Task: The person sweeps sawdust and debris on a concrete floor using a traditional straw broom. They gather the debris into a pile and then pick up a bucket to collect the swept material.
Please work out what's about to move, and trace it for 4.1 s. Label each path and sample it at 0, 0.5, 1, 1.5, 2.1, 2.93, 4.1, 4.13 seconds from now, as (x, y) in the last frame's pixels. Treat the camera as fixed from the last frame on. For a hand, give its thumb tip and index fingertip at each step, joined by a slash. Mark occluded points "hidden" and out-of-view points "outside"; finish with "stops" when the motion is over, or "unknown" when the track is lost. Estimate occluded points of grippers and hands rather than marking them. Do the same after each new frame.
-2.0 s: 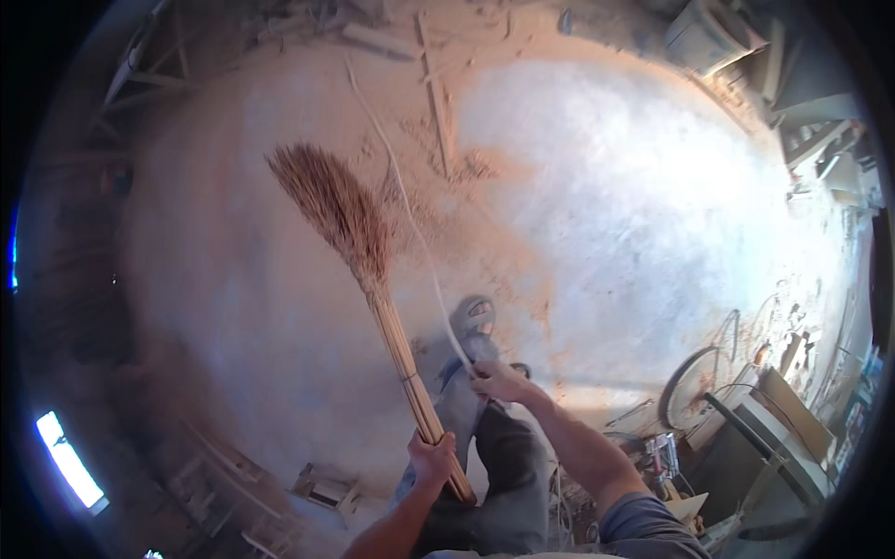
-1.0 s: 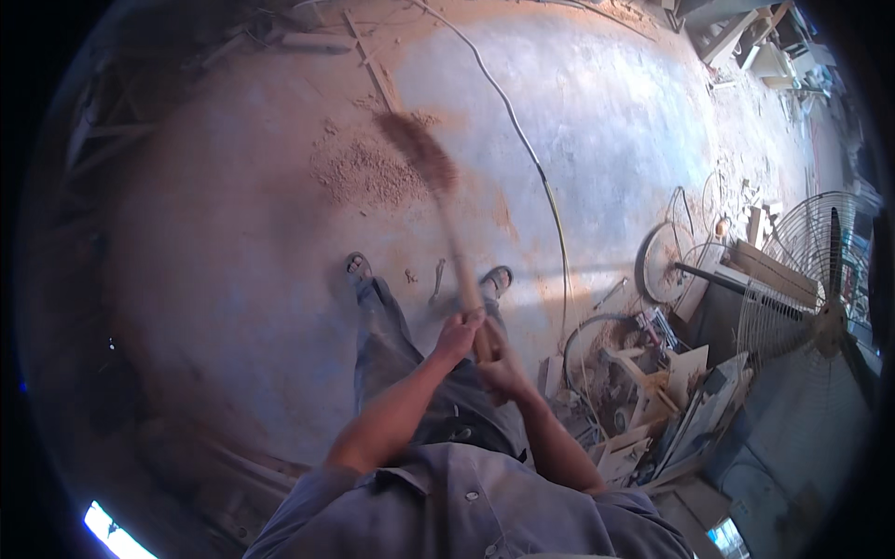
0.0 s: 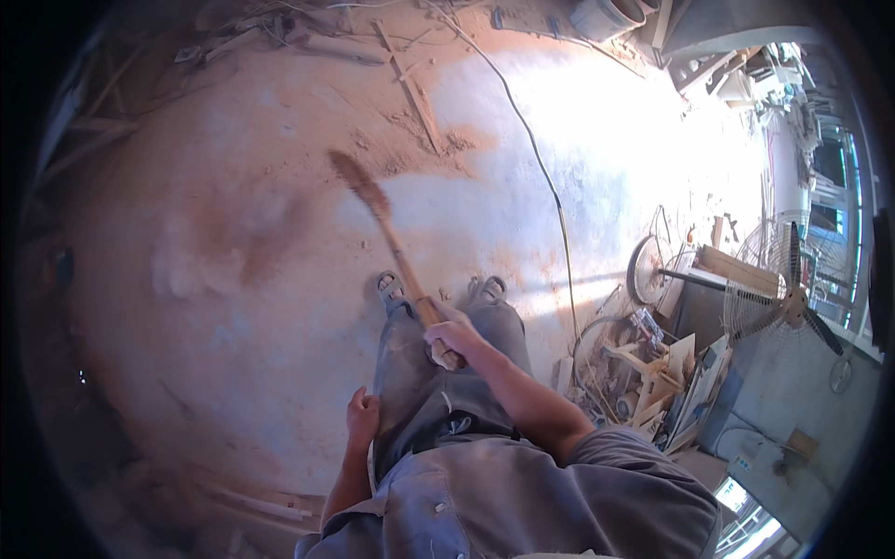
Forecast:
straw broom: (393, 246) (509, 174) (524, 74) (480, 74) (491, 123) (421, 132) (359, 183) (352, 184)
left hand: (371, 400)/(360, 389) (353, 380)/(341, 373) (465, 269)/(444, 264) (431, 194)/(420, 195) (427, 140)/(413, 141) (392, 153)/(390, 158) (322, 323)/(319, 314) (315, 330)/(313, 322)
right hand: (430, 334)/(428, 300) (507, 215)/(507, 203) (516, 112)/(516, 102) (495, 117)/(496, 107) (490, 168)/(499, 163) (474, 198)/(459, 180) (380, 235)/(381, 214) (377, 236)/(377, 215)

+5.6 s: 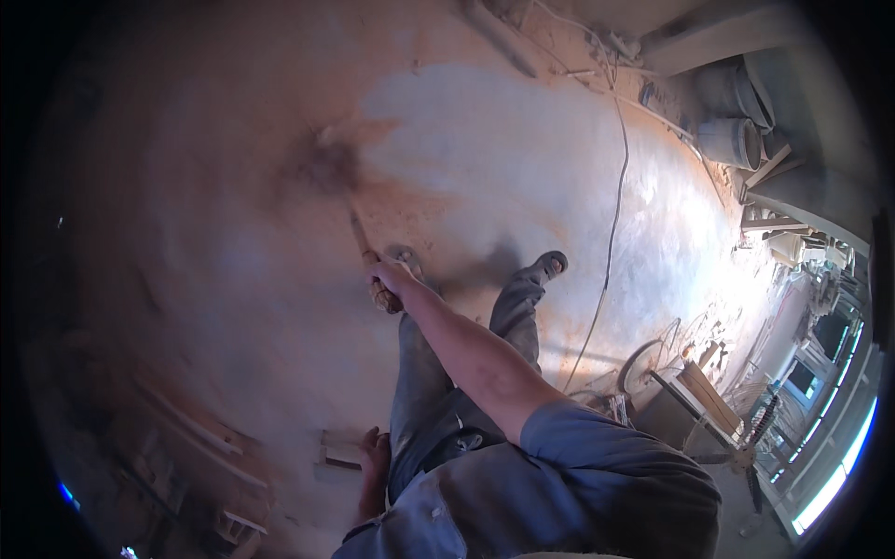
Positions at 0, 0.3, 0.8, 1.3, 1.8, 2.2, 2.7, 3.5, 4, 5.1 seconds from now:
straw broom: (357, 224) (422, 164) (538, 123) (488, 46) outside (319, 8) (310, 2) outside (333, 19) (316, 204)
left hand: (383, 437)/(375, 430) (375, 420)/(368, 410) (378, 377)/(367, 371) (411, 252)/(392, 255) (378, 175)/(369, 178) (306, 159)/(306, 166) (314, 145)/(314, 155) outside/(394, 16) (510, 30)/(507, 42) (597, 87)/(591, 90)
right hand: (368, 277)/(372, 279) (444, 238)/(450, 240) (520, 155)/(522, 162) (490, 93)/(482, 91) (442, 23)/(443, 22) (361, 16)/(360, 20) (336, 7)/(339, 16) outside (373, 6)/(375, 13) (345, 163)/(346, 157)

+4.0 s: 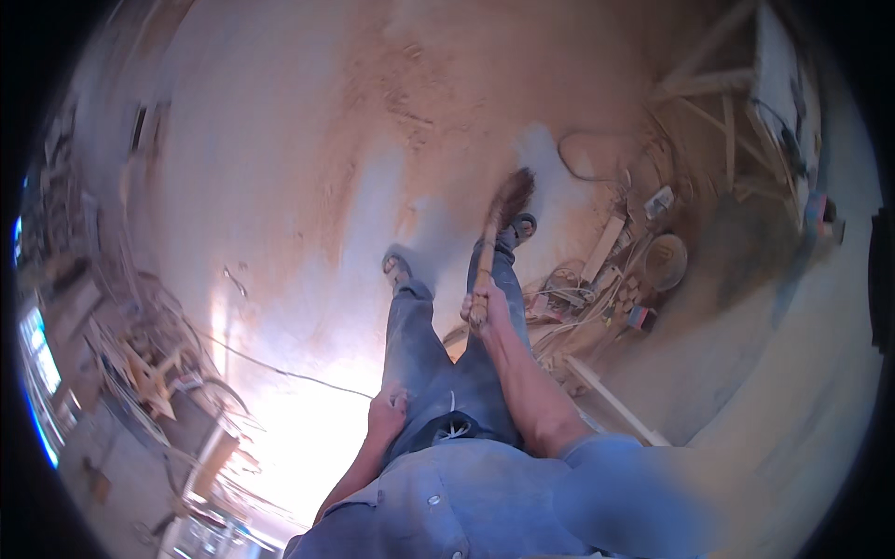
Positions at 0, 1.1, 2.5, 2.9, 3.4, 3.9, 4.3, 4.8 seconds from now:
straw broom: (489, 240) (301, 203) (196, 254) (191, 344) (154, 239) (150, 314) (138, 169) (107, 268)
left hand: (402, 394)/(399, 385) (372, 427)/(374, 421) (239, 388)/(245, 383) (231, 393)/(239, 389) (222, 393)/(226, 388) (183, 357)/(193, 356) (145, 330)/(151, 327) (117, 302)/(121, 299)
right hand: (478, 287)/(478, 280) (329, 235)/(335, 236) (206, 258)/(211, 260) (200, 346)/(204, 344) (163, 247)/(166, 249) (154, 307)/(158, 305) (140, 175)/(145, 177) (109, 263)/(111, 264)

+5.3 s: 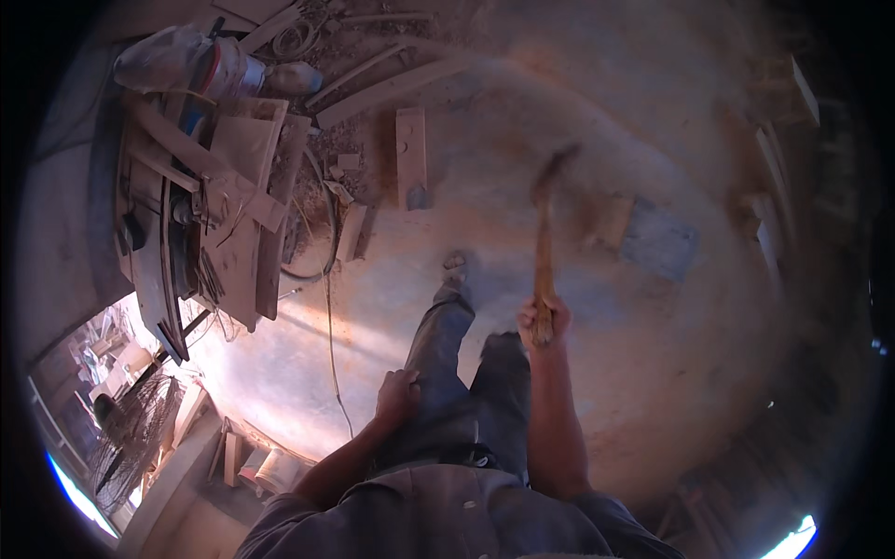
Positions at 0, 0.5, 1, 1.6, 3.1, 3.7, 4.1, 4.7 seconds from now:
straw broom: (544, 238) (569, 183) (593, 259) (582, 285) (678, 290) (708, 329) (642, 330) (711, 331)
low wooden stool with gray top: (654, 238) (654, 238) (654, 238) (664, 240) (455, 176) stops
left hand: (413, 385)/(415, 376) (461, 395)/(460, 385) (586, 241)/(566, 225) (645, 245)/(636, 237) (478, 214)/(470, 204) (490, 291)/(487, 268) (524, 349)/(517, 322) (648, 363)/(641, 335)
right hand: (548, 290)/(537, 291) (581, 225)/(573, 223) (596, 333)/(589, 312) (570, 358)/(568, 338) (660, 327)/(655, 318) (683, 335)/(681, 332) (632, 368)/(625, 356) (691, 358)/(689, 346)

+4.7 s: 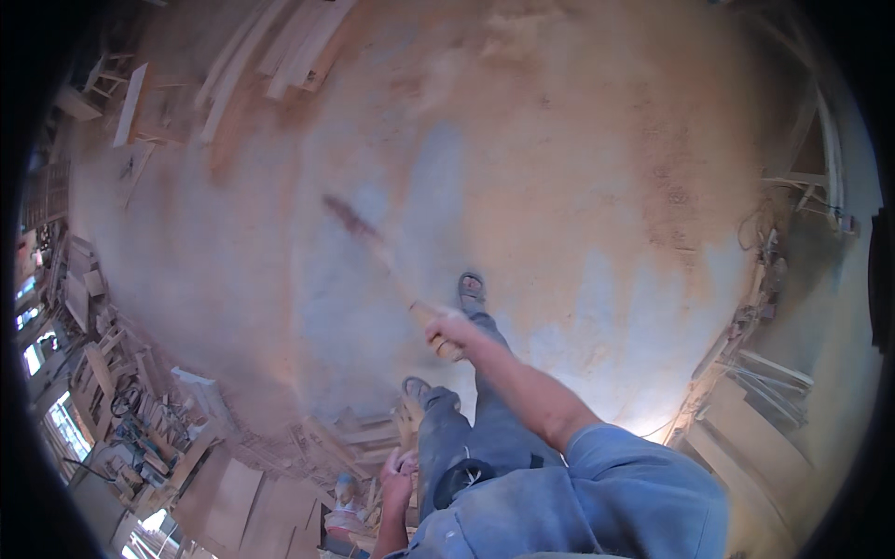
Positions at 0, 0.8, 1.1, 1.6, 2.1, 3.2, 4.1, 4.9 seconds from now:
straw broom: (396, 273) (320, 169) (368, 130) (534, 217) (490, 68) (612, 153) (662, 272) (720, 186)
left hand: (410, 463)/(397, 451) (367, 427)/(364, 421) (305, 399)/(303, 392) (248, 345)/(252, 339) (294, 138)/(289, 137) (409, 59)/(412, 56) (614, 145)/(615, 135) (666, 129)/(659, 124)
right hand: (429, 330)/(424, 315) (365, 212)/(364, 207) (391, 147)/(388, 148) (507, 270)/(514, 262) (457, 88)/(471, 92) (556, 154)/(563, 159) (636, 262)/(633, 264) (705, 196)/(698, 191)

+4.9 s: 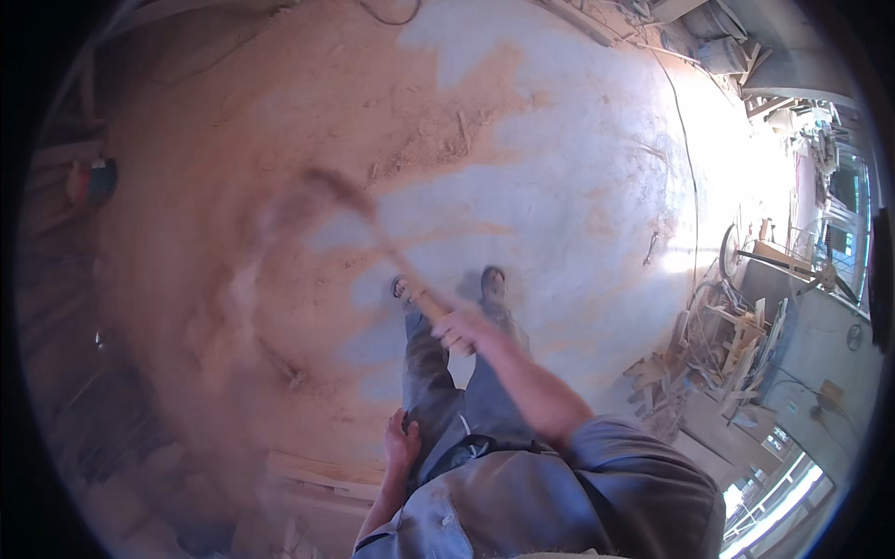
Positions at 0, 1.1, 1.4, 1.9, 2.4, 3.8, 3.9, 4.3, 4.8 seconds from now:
straw broom: (392, 252) (576, 126) (388, 164) (553, 82) (265, 174) outside outside outside outside
looped dark cord: (392, 21) (392, 21) (392, 21) (392, 21) (392, 21) outside outside outside outside
left hand: (414, 425)/(402, 412) (479, 374)/(464, 367) (475, 356)/(454, 342) (436, 306)/(401, 298) (400, 273)/(382, 274) (396, 106)/(384, 122) (400, 105)/(388, 122) (408, 72)/(396, 91) (414, 101)/(407, 121)
right hand: (438, 329)/(430, 315) (554, 161)/(557, 164) (428, 207)/(425, 208) (550, 103)/(553, 106) (322, 182)/(311, 171) outside outside outside (357, 25)/(362, 26)

